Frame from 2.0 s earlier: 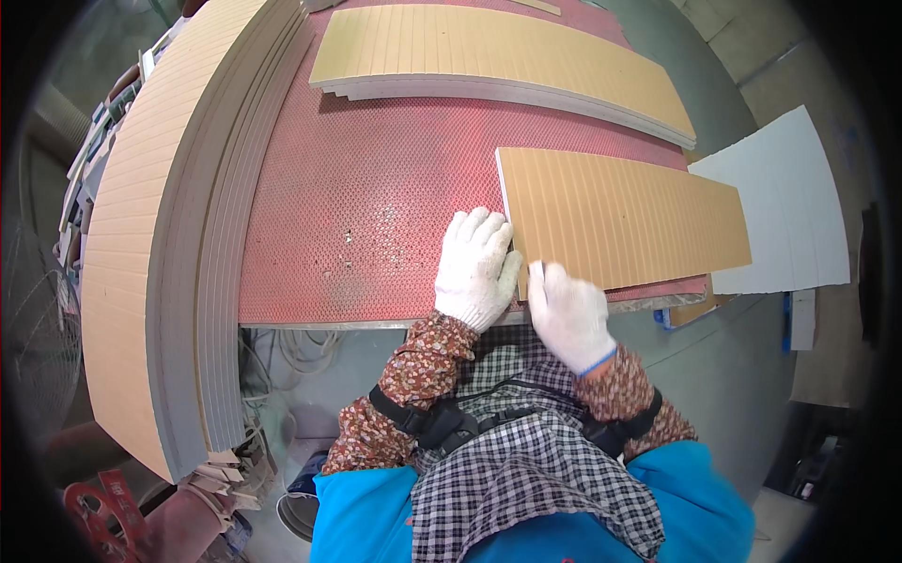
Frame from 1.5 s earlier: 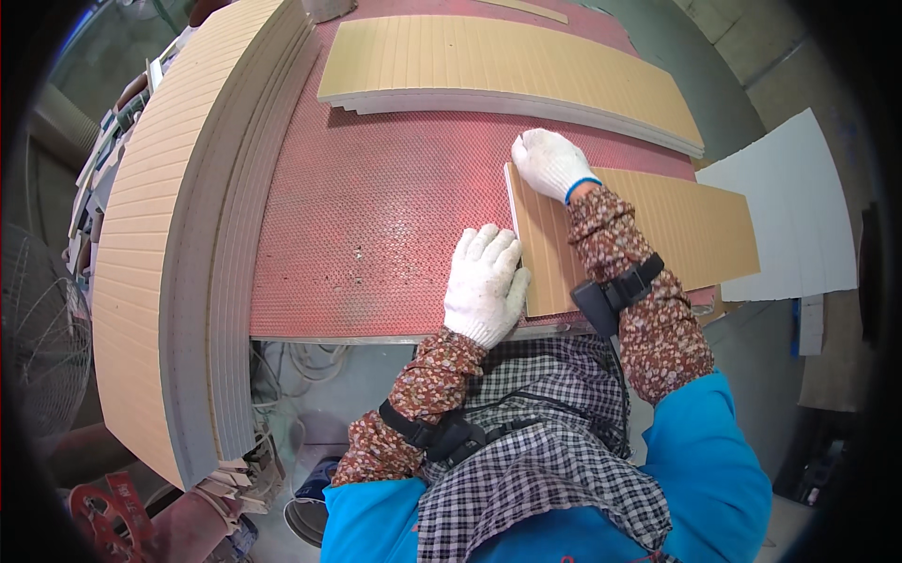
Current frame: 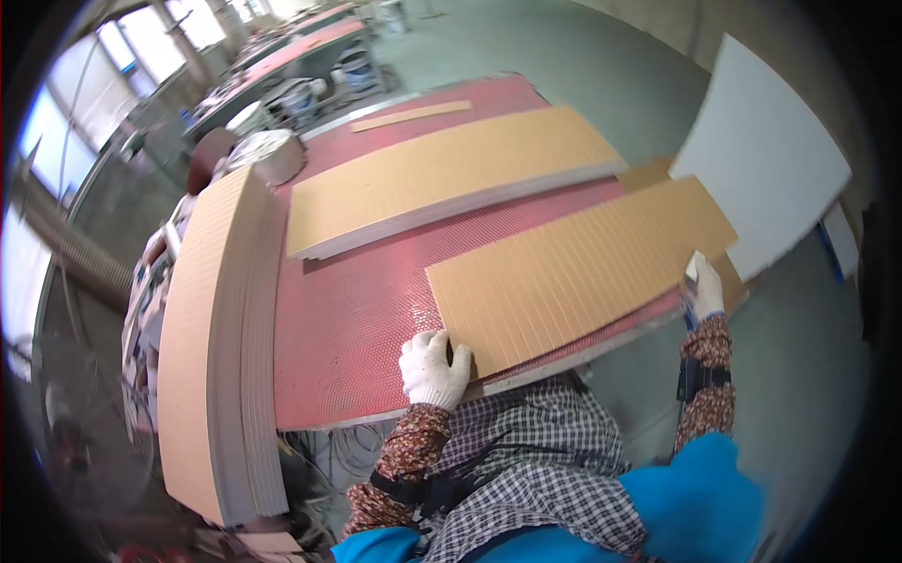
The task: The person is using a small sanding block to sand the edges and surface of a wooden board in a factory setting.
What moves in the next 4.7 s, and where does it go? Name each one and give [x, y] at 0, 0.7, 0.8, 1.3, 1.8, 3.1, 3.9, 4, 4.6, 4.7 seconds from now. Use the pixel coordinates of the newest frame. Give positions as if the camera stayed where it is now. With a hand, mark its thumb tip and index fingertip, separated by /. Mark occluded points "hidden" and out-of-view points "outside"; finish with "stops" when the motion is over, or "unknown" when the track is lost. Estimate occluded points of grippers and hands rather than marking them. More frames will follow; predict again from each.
small white sanding block: [693, 266] [701, 265] [690, 256] [628, 241] [569, 198] [542, 185] [356, 404] [353, 423] [360, 468] [368, 463]
grooved tan wooden board: [592, 267] [574, 269] [559, 261] [480, 235] [459, 197] [444, 168] stops
small bunch of grooved tan boards: [193, 317] [193, 317] [193, 317] [193, 317] [193, 317] [193, 317] [214, 324] [217, 330] [254, 350] [259, 350]
left hand: [464, 348]/[443, 334] [441, 326]/[427, 331] [410, 325]/[406, 323] [333, 287]/[335, 287] [288, 274]/[295, 276] [175, 461]/[158, 461] [185, 472]/[183, 476] [191, 475]/[189, 481] [266, 501]/[266, 508] [276, 501]/[280, 508]
right hand: [698, 254]/[689, 254] [706, 254]/[694, 252] [698, 244]/[687, 245] [631, 224]/[617, 226] [573, 186]/[560, 193] [541, 174]/[534, 183] [354, 405]/[368, 411] [347, 419]/[359, 423] [354, 468]/[353, 458] [363, 462]/[362, 451]

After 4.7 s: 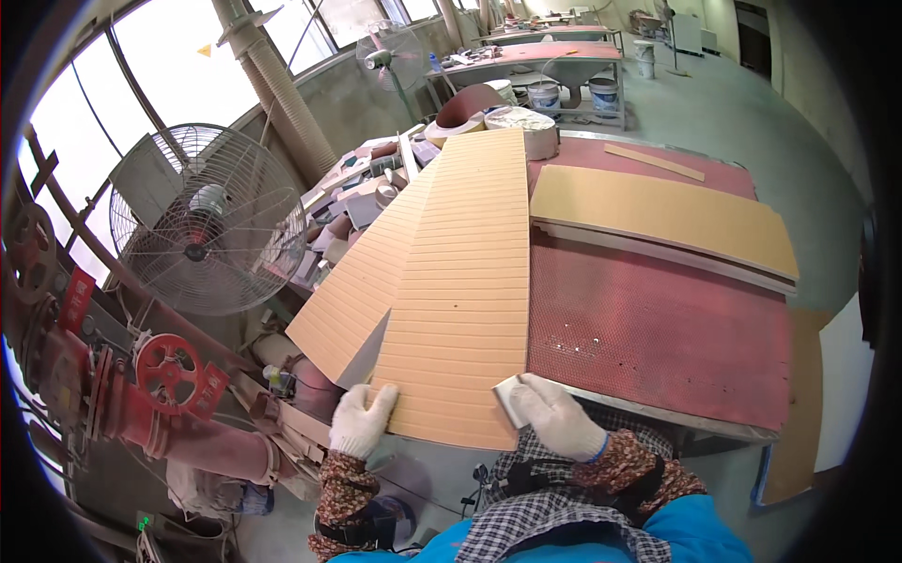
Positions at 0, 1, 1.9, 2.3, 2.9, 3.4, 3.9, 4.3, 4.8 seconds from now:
small white sanding block: [510, 400] [714, 352] [799, 438] [809, 373] [804, 339] [790, 296] [796, 294] [793, 279] [787, 258]
small bunch of grooved tan boards: [465, 267] [567, 271] [636, 384] [655, 369] [662, 354] stops
left hand: [391, 387]/[379, 397] [492, 216]/[501, 219] [594, 408]/[598, 406] [588, 391]/[593, 415] [531, 245]/[499, 219] [528, 227]/[518, 211] [538, 233]/[525, 218] [540, 232]/[526, 218] [539, 232]/[518, 214]
right hand: [514, 394]/[507, 389] [720, 338]/[700, 335] [807, 422]/[797, 425] [814, 364]/[803, 367] [808, 325]/[803, 338] [794, 283]/[793, 297] [799, 281]/[794, 292] [798, 266]/[794, 277] [792, 245]/[789, 259]

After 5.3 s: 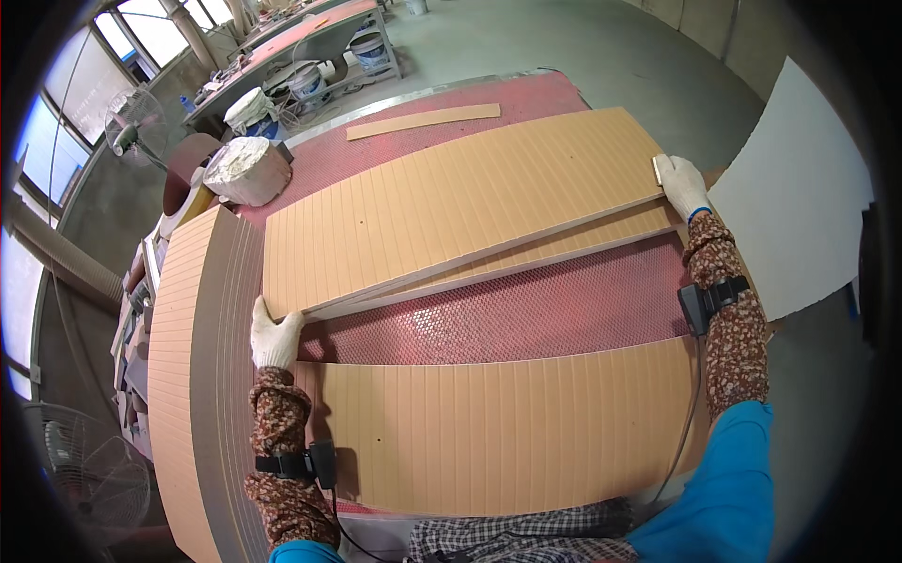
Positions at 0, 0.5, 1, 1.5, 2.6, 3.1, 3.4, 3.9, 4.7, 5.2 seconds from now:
small white sanding block: [660, 170] [657, 172] [646, 156] [657, 181] [662, 172] [709, 231] [730, 363] [720, 403] [707, 404] [709, 428]
grooved tan wooden board: [462, 198] [466, 201] [467, 187] [471, 202] [472, 192] [483, 194] stops
small bunch of grooved tan boards: [507, 434] [507, 434] [507, 434] [507, 434] [507, 434] [507, 434] [507, 434] [507, 434] [516, 405] [522, 408]
left hand: [294, 316]/[261, 296] [292, 311]/[267, 293] [289, 316]/[263, 295] [287, 309]/[262, 287] [297, 308]/[259, 281] [326, 429]/[263, 356] unknown
right hand: [661, 154]/[663, 171] [660, 157]/[660, 173] [649, 148]/[650, 159] [661, 169]/[660, 185] [670, 164]/[666, 172] [714, 221]/[711, 239] [742, 356]/[734, 362] [727, 401]/[721, 390] [718, 403]/[713, 397] [709, 431]/[714, 435]

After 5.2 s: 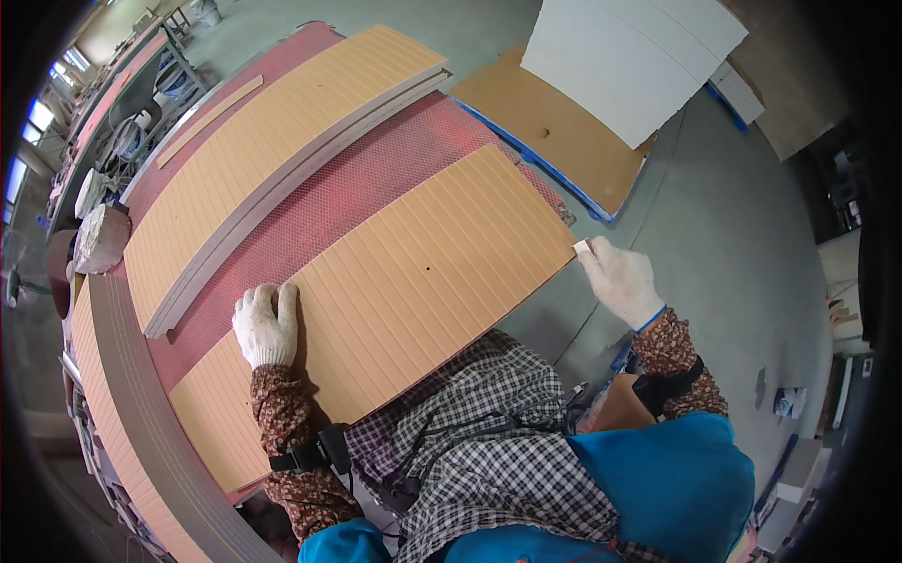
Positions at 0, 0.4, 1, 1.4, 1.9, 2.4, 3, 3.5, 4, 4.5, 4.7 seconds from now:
small white sanding block: [582, 249] [532, 188] [513, 160] [589, 280] [572, 256] [470, 131] [577, 258] [571, 268] [480, 155] [502, 177] [552, 242]
right hand: [582, 251]/[595, 255] [534, 188]/[547, 193] [514, 164]/[531, 169] [588, 278]/[601, 279] [570, 258]/[586, 260] [472, 136]/[485, 138] [574, 266]/[589, 266] [570, 274]/[584, 272] [482, 157]/[496, 160] [504, 182]/[518, 184] [550, 248]/[566, 250]

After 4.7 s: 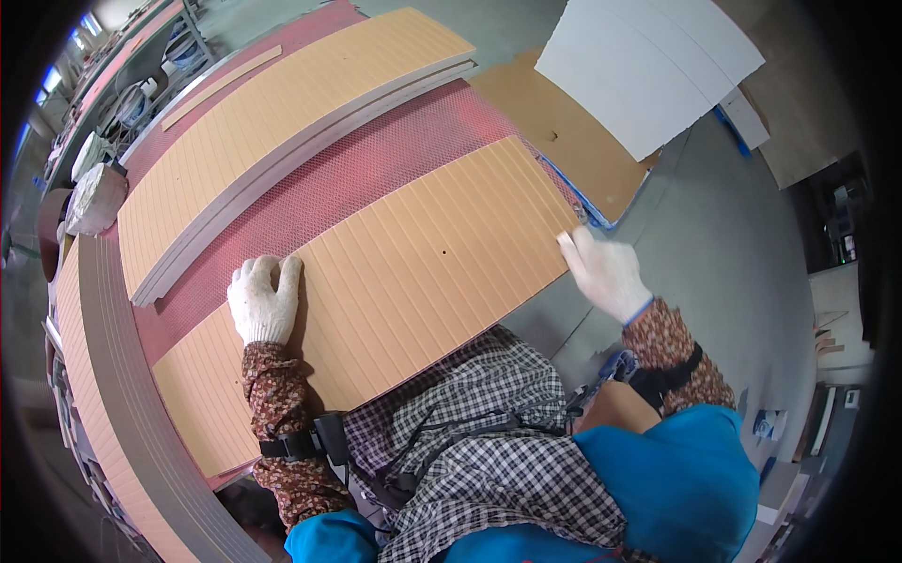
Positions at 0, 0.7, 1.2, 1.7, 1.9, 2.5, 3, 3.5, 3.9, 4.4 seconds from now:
small white sanding block: [565, 241] [573, 273] [482, 133] [538, 211] [572, 270] [565, 280] [479, 144] [508, 185] [568, 303] [557, 289]
right hand: [564, 246]/[578, 250] [571, 276]/[585, 279] [479, 134]/[494, 140] [537, 215]/[553, 221] [569, 275]/[585, 280] [563, 285]/[578, 288] [478, 148]/[493, 153] [509, 188]/[524, 192] [568, 307]/[582, 308] [555, 295]/[570, 295]

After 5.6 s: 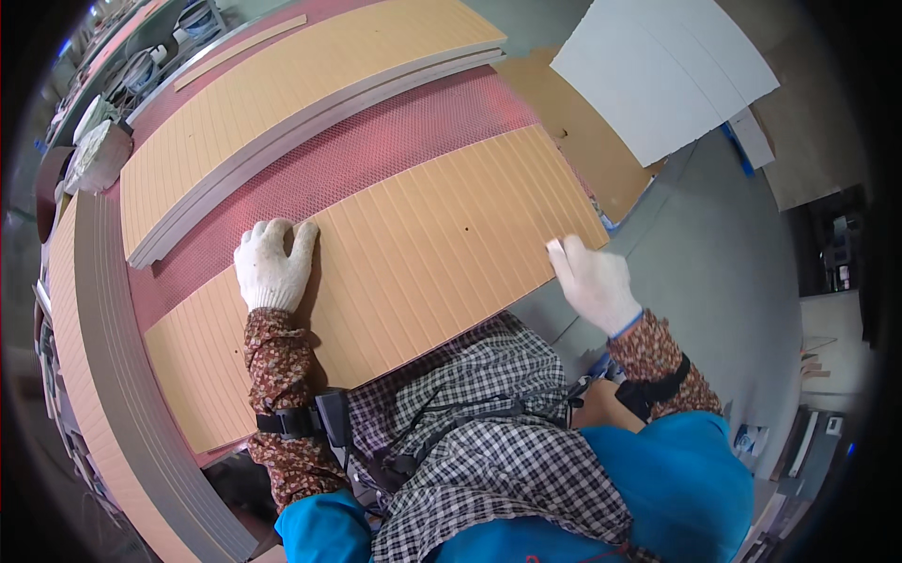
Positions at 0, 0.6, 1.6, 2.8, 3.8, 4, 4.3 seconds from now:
small white sanding block: [554, 248] [562, 285] [486, 140] [525, 228] [544, 266] [552, 310] [544, 293]
right hand: [554, 249]/[567, 254] [558, 292]/[574, 293] [485, 141]/[504, 149] [523, 229]/[538, 235] [540, 272]/[554, 273] [550, 315]/[565, 315] [541, 302]/[557, 305]

